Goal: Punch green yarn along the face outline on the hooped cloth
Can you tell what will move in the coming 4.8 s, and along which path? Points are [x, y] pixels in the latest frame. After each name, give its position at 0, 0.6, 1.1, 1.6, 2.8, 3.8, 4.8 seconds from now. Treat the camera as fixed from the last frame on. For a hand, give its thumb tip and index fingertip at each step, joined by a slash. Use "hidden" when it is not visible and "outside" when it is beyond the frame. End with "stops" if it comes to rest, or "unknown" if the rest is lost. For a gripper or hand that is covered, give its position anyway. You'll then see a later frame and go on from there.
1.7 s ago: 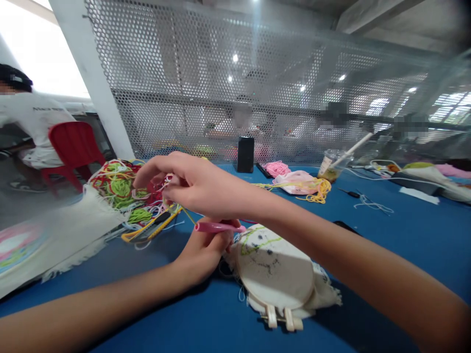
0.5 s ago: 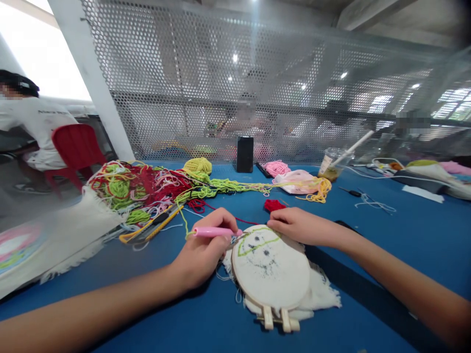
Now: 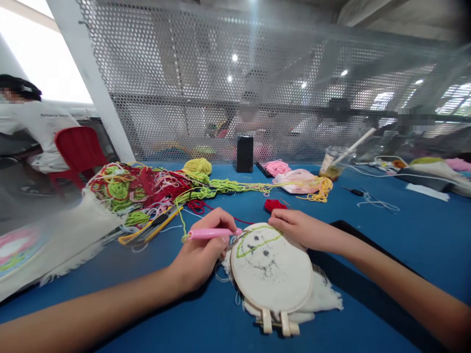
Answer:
pink punch needle: [212, 233] [211, 234] [225, 227] [224, 223] hidden [218, 236] [216, 230]
green yarn strand: [183, 225] [183, 226] [189, 223] [188, 225] [153, 230] [218, 163] [134, 341]
left hand: [228, 234]/[235, 237] [229, 235]/[236, 237] [240, 229]/[248, 236] [241, 226]/[244, 229] unknown
right hand: [270, 219]/[282, 231] [271, 217]/[281, 231] [271, 215]/[282, 228] [272, 216]/[281, 230] [180, 233]/[181, 247] [209, 77]/[207, 83] [225, 179]/[231, 190]

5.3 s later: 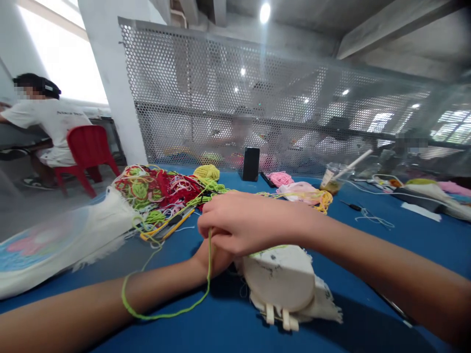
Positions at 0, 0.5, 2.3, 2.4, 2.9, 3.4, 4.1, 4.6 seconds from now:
pink punch needle: hidden hidden hidden [230, 229] [233, 229] [230, 229] [224, 233] [234, 238]
wooden embroidery hoop with white cloth: [278, 274] [278, 274] [278, 274] [278, 274] [273, 265] [273, 269] stops
green yarn strand: [175, 314] [166, 310] [174, 307] [171, 312] [173, 308] [194, 287] [200, 282] [195, 287]
right hand: [218, 240]/[215, 247] [197, 225]/[205, 235] [209, 219]/[208, 230] [237, 200]/[237, 213] [281, 225]/[287, 241] [279, 230]/[289, 244] [281, 231]/[293, 244] [282, 234]/[295, 247]

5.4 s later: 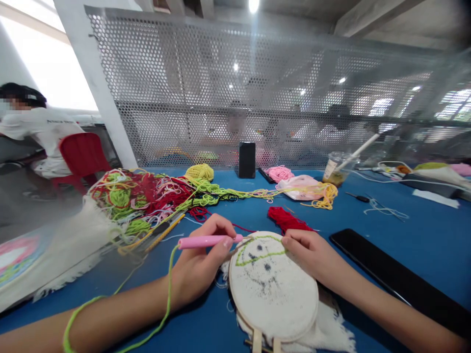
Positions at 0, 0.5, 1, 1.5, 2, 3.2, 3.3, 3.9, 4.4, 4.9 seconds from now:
pink punch needle: [209, 241] [219, 241] [208, 229] [210, 231] [217, 230] [219, 229] [228, 229] [219, 221] [218, 222] [237, 232]
wooden embroidery hoop with white cloth: [273, 286] [271, 289] [269, 290] [271, 291] [270, 292] [270, 291] [270, 292] [268, 278] [274, 282] [273, 288]
green yarn strand: [163, 322] [158, 323] [152, 318] [154, 319] [156, 315] [159, 279] [163, 278] [191, 243] [182, 240] [198, 246]
left hand: [230, 235]/[233, 241] [239, 238]/[242, 244] [227, 226]/[230, 233] [231, 228]/[232, 235] [238, 230]/[240, 238] [241, 228]/[243, 236] [248, 233]/[250, 240] [237, 217]/[239, 227] [235, 219]/[237, 227] [254, 234]/[254, 242]
right hand: [283, 239]/[298, 252] [279, 239]/[295, 253] [278, 239]/[295, 253] [279, 241]/[295, 255] [277, 241]/[295, 255] [278, 241]/[294, 255] [277, 243]/[293, 256] [284, 238]/[274, 245] [286, 239]/[280, 255] [283, 241]/[278, 255]

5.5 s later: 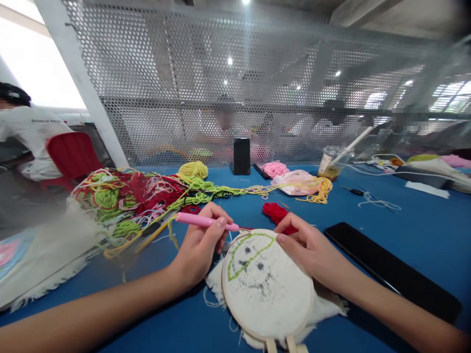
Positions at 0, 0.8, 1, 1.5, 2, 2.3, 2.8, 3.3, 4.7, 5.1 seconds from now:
pink punch needle: [207, 222] [222, 224] [211, 220] [212, 220] [222, 226] [230, 227] [214, 215] [211, 216] [213, 221] [225, 222]
wooden embroidery hoop with white cloth: [268, 284] [270, 290] [270, 291] [271, 291] [272, 294] [268, 295] [267, 275] [275, 279] [275, 283] [276, 285]
green yarn strand: [172, 233] [189, 245] [179, 237] [181, 232] [188, 244] [186, 238] [184, 229] [179, 231] [177, 238] [186, 243]
left hand: [225, 218]/[229, 227] [241, 224]/[244, 235] [227, 217]/[231, 227] [228, 217]/[232, 225] [245, 228]/[248, 239] [249, 230]/[253, 242] [232, 215]/[234, 225] [228, 214]/[231, 223] [233, 220]/[238, 227] [247, 226]/[250, 233]
right hand: [278, 235]/[279, 240] [278, 235]/[279, 241] [279, 235]/[280, 241] [280, 235]/[281, 241] [279, 234]/[282, 243] [275, 235]/[276, 243] [279, 233]/[270, 230] [281, 232]/[270, 229] [283, 233]/[273, 235] [284, 235]/[276, 238]

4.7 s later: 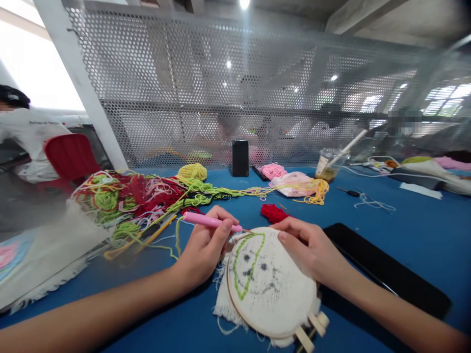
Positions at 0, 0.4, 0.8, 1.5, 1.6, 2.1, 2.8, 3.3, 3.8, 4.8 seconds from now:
pink punch needle: [212, 222] [224, 223] [223, 217] [220, 218] [220, 218] [229, 219] [225, 213] [223, 214] [229, 221] [226, 217]
green yarn strand: [177, 238] [186, 244] [193, 229] [191, 228] [191, 228] [200, 228] [195, 229] [194, 228] [198, 235] [191, 233]
left hand: [231, 221]/[236, 228] [246, 226]/[248, 234] [242, 219]/[246, 230] [238, 217]/[241, 225] [239, 217]/[241, 226] [248, 224]/[249, 234] [240, 214]/[245, 224] [241, 214]/[243, 222] [248, 226]/[253, 232] [243, 220]/[248, 225]
right hand: [280, 234]/[270, 235] [281, 235]/[273, 238] [277, 233]/[269, 236] [278, 234]/[271, 239] [277, 234]/[271, 239] [277, 235]/[273, 241] [278, 231]/[278, 235] [278, 232]/[281, 236] [279, 233]/[282, 239] [278, 236]/[281, 241]

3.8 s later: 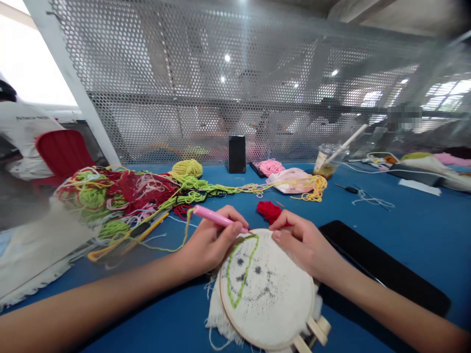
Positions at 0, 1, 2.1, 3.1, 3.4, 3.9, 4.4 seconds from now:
pink punch needle: [220, 220] [216, 215] [223, 210] [222, 210] [218, 210] [221, 216] [229, 214]
wooden embroidery hoop with white cloth: [267, 287] [267, 291] [262, 269] [275, 270] stops
green yarn strand: [185, 235] [178, 233] [183, 230] [184, 225] [180, 225] [183, 229] [199, 225]
left hand: [241, 225]/[246, 231] [235, 219]/[240, 224] [240, 214]/[244, 228] [237, 211]/[240, 220] [234, 211]/[237, 220] [241, 219]/[243, 227] [246, 220]/[248, 231]
right hand: [273, 232]/[276, 238] [273, 235]/[275, 240] [285, 216]/[285, 219] [282, 226]/[267, 220] [283, 225]/[268, 221] [285, 226]/[269, 223] [286, 225]/[279, 228]

